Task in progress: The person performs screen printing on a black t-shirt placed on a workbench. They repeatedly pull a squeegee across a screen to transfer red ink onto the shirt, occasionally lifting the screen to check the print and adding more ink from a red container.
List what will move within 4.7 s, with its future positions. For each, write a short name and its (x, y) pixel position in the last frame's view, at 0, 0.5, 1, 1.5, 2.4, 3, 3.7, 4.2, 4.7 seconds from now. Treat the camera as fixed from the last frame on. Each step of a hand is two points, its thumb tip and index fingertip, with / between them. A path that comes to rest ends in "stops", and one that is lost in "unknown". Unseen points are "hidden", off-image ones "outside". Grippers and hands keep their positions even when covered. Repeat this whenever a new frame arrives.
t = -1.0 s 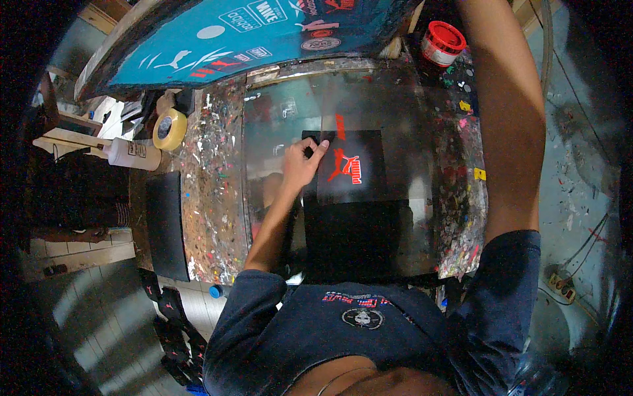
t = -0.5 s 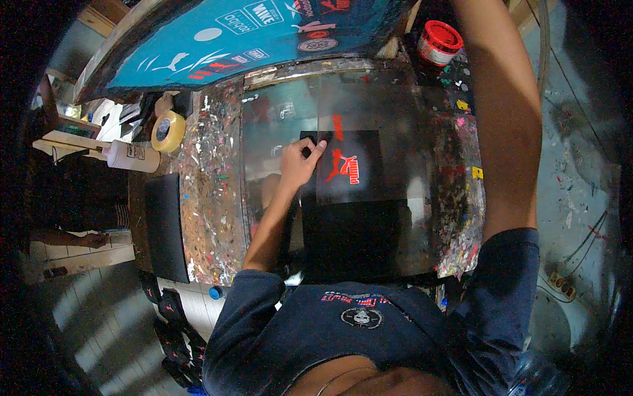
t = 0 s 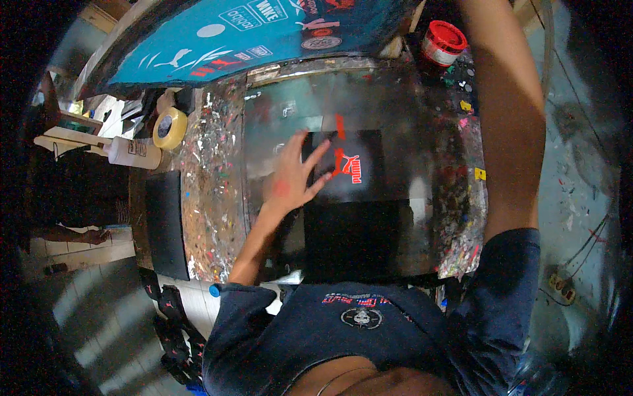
wooden screen printing frame with blue mesh: (247, 34) (247, 35) (243, 35) (280, 151) (287, 147) (279, 152) (246, 50) (222, 61) (214, 53)
clear plastic film with red logo: (344, 144) (339, 144) (371, 140) (454, 139) (454, 139) (454, 139) hidden hidden hidden
black fabric panel with Puma logo: (347, 183) (347, 183) (347, 183) hidden hidden hidden (348, 188) (177, 221) (156, 234)
small red-inked squeegee: hidden hidden hidden (353, 197) (345, 126) (355, 204) hidden hidden hidden
left hand: (328, 176)/(320, 139) (317, 215)/(322, 163) (381, 197)/(377, 157) (307, 230)/(287, 208) (314, 232)/(295, 214) (300, 230)/(276, 209) (324, 157)/(311, 136) (154, 179)/(134, 184) (442, 181)/(440, 177)
right hand: outside outside outside (337, 219)/(351, 191) (342, 136)/(345, 116) (339, 232)/(346, 199) (313, 19)/outside outside (317, 6)/outside

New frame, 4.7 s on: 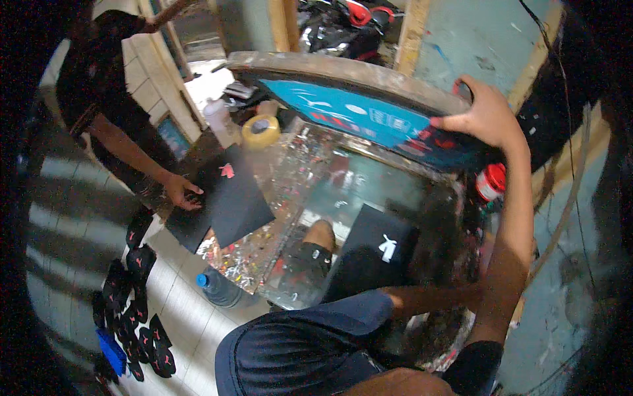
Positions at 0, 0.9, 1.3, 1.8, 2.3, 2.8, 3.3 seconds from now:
wooden screen printing frame with blue mesh: (364, 111) (390, 120) (386, 119) (387, 118) (386, 115) (382, 121) (348, 208)
clear plastic film with red logo: hidden (393, 224) (391, 224) (391, 223) (391, 223) (437, 236) (495, 259)
left hand: (447, 291)/(447, 287) (338, 269)/(365, 231) (338, 269)/(365, 229) (339, 268)/(365, 229) (341, 268)/(365, 229) (409, 286)/(425, 258) (334, 278)/(332, 251)
right hand: (440, 127)/(464, 93) (439, 102)/(463, 75) (440, 103)/(461, 78) (442, 99)/(461, 76) (441, 99)/(465, 74) (435, 131)/(461, 94) (371, 271)/(385, 256)

